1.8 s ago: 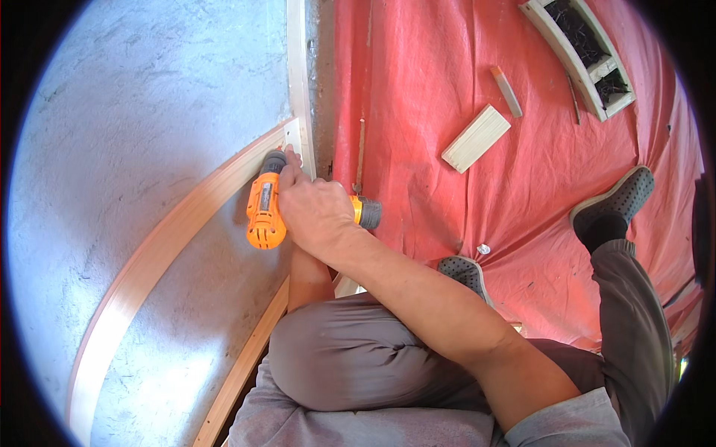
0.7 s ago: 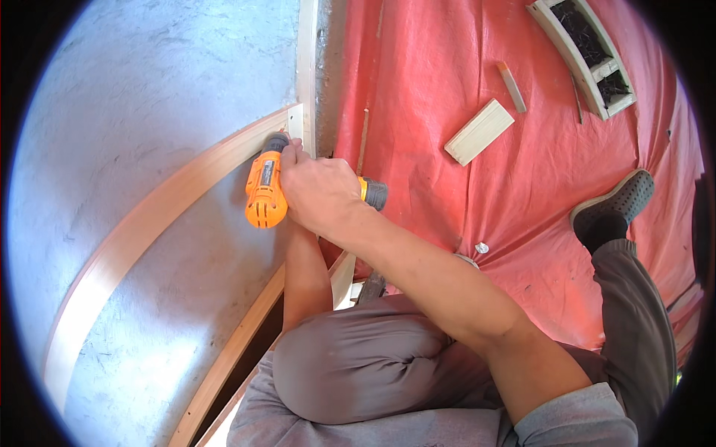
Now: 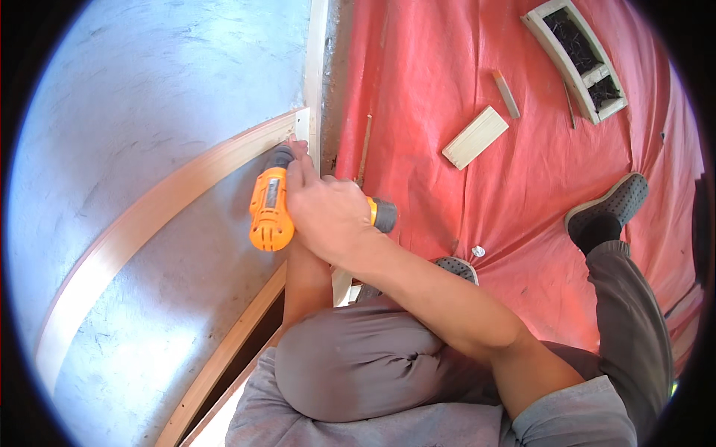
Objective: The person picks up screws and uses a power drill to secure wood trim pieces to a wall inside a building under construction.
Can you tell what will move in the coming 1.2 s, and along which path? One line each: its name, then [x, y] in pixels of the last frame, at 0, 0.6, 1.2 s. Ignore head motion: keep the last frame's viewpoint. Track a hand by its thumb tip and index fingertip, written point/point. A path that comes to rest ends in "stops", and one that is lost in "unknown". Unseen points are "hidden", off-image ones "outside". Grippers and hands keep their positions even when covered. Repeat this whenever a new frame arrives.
orange cordless drill: [273, 203] [298, 180] [306, 180]
small drill bit: [288, 141] [294, 123] [293, 119]
left hand: [309, 157]/[309, 152] [301, 151]/[298, 145] [298, 148]/[291, 135]
right hand: [305, 204]/[306, 167] [320, 181]/[315, 144] [320, 180]/[314, 145]

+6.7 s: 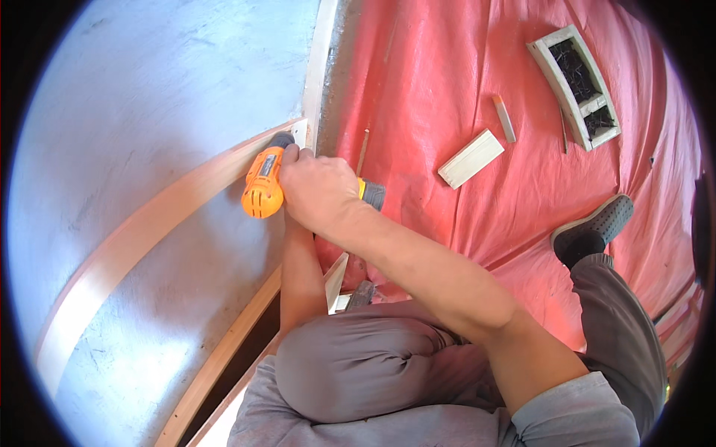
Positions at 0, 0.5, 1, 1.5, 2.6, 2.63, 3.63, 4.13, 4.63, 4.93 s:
orange cordless drill: [266, 179] [267, 194] [465, 89] [533, 190] [571, 188] [572, 187] [623, 167] [624, 143] [619, 137] [592, 158]
small drill bit: hidden hidden hidden [411, 93] hidden hidden [492, 97] hidden hidden hidden
long screwdriver bit: [564, 131] [564, 131] [564, 131] [564, 131] [564, 131] [564, 131] [547, 107] [534, 92] [543, 88] [505, 89]
right hand: [299, 185]/[301, 165] [304, 194]/[304, 171] [477, 127]/[448, 89] [531, 183]/[529, 123] [576, 192]/[579, 144] [575, 192]/[579, 145] [608, 185]/[607, 156] [623, 164]/[601, 137] [620, 159]/[596, 129] [569, 169]/[571, 139]

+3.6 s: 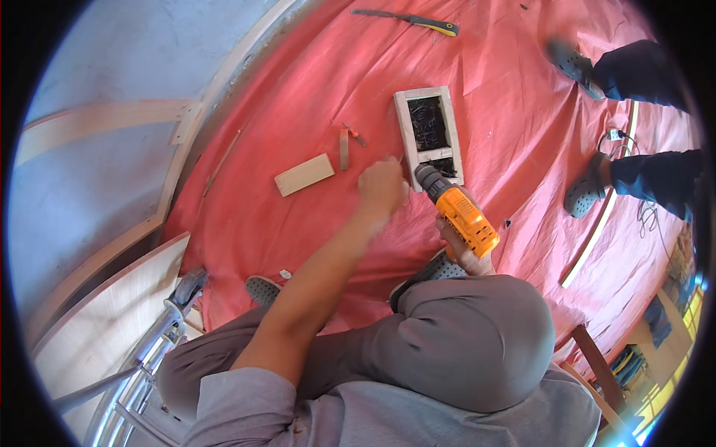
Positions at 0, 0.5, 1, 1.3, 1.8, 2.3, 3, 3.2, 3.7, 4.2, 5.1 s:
orange cordless drill: [461, 215] [453, 184] [446, 176] [410, 189] [396, 200] [400, 204] [393, 222] [425, 206] [502, 191] [500, 175] [467, 139]
long screwdriver bit: [377, 141] [363, 123] [362, 116] [339, 117] [353, 107] [359, 103] [369, 117] [414, 115] [491, 118] [468, 98] [336, 84]
black screw: hidden hidden hidden hidden hidden hidden hidden hidden hidden [415, 114] [257, 133]
left hand: [393, 180]/[388, 170] [364, 125]/[367, 112] [374, 121]/[384, 111] [342, 112]/[366, 116] [353, 109]/[372, 121] [359, 106]/[381, 119] [389, 118]/[407, 115] [404, 107]/[419, 115] [431, 125]/[433, 107] [413, 106]/[412, 94] [263, 132]/[261, 115]
right hand: [439, 226]/[447, 203] [446, 200]/[430, 177] [440, 194]/[425, 168] [387, 198]/[395, 171] [392, 203]/[406, 161] [402, 201]/[411, 163] [403, 213]/[411, 178] [420, 204]/[435, 175] [480, 188]/[487, 182] [476, 176]/[480, 167] [450, 169]/[443, 144]

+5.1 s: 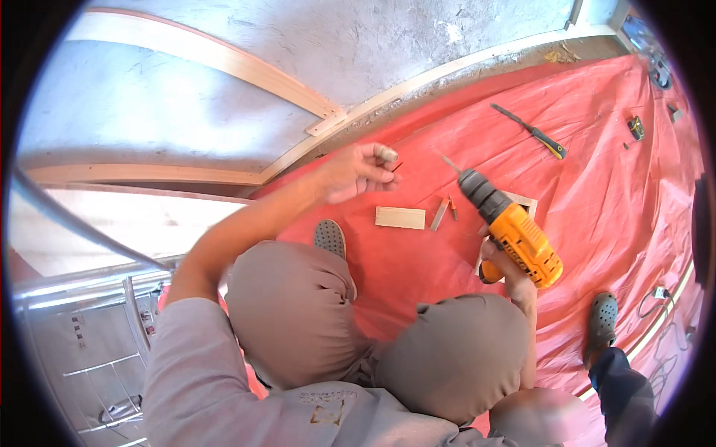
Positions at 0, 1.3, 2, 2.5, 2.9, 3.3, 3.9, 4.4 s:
orange cordless drill: [515, 232] [374, 166] [367, 178] [336, 147] [336, 140] [317, 131] [296, 117] [294, 111]
long screwdriver bit: [451, 163] [339, 114] [341, 119] [330, 104] [330, 98] hidden hidden hidden
black screw: [396, 167] [346, 112] [350, 117] [353, 111] [354, 107] [349, 105] [344, 106] [343, 104]
left hand: [400, 169]/[403, 158] [344, 118]/[354, 115] [347, 121]/[355, 119] [349, 112]/[357, 112] [349, 108]/[356, 110] [338, 105]/[351, 107] [331, 114]/[348, 118] [331, 113]/[348, 117]
right hand: [494, 246]/[499, 229] [381, 171]/[376, 130] [380, 175]/[373, 140] [343, 153]/[351, 121] [341, 145]/[346, 114] [328, 140]/[341, 114] [319, 137]/[335, 113] [319, 132]/[340, 105]

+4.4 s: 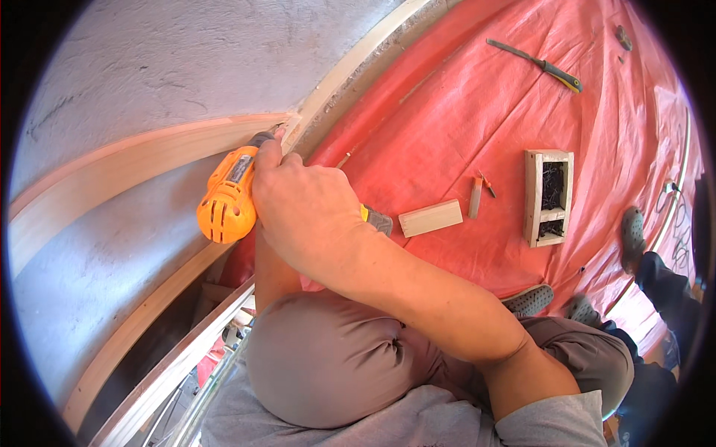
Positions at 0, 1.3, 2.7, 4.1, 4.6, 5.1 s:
orange cordless drill: [232, 192] [236, 195] [253, 194] [321, 253] [318, 248] [282, 230]
left hand: [270, 147]/[293, 140] [217, 178]/[243, 165] [203, 182]/[214, 177] [276, 159]/[282, 152] [282, 152]/[290, 147] [268, 140]/[288, 135]
right hand: [283, 201]/[288, 145] [277, 202]/[283, 160] [284, 192]/[287, 163] [344, 248]/[326, 210] [341, 238]/[323, 199] [314, 220]/[310, 192]

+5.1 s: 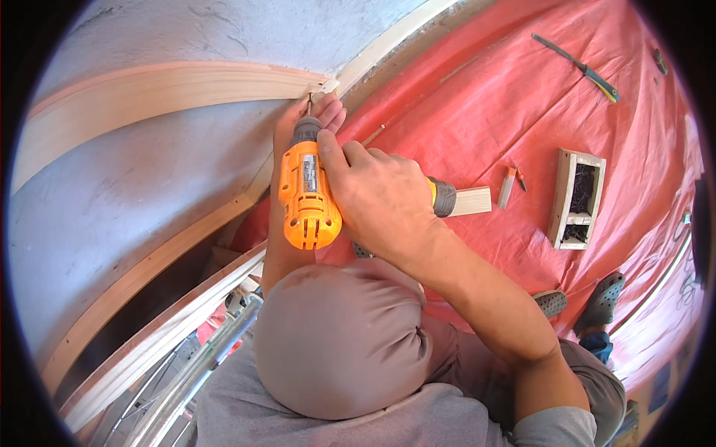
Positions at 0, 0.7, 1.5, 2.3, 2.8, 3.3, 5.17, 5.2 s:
orange cordless drill: [309, 188] [282, 173] [258, 154] [281, 139] [282, 139] [283, 141] [575, 195] [570, 190]
left hand: [303, 99]/[324, 97] [295, 100]/[330, 101] [281, 122]/[303, 117] [236, 114]/[261, 125] [237, 123]/[259, 130] [234, 126]/[255, 129] [562, 90]/[586, 121] [558, 83]/[581, 112]
right hand: [345, 182]/[344, 151] [323, 179]/[323, 131] [303, 161]/[311, 133] [289, 166]/[304, 137] [293, 164]/[308, 133] [293, 162]/[307, 133] [554, 203]/[590, 168] [549, 199]/[591, 163]

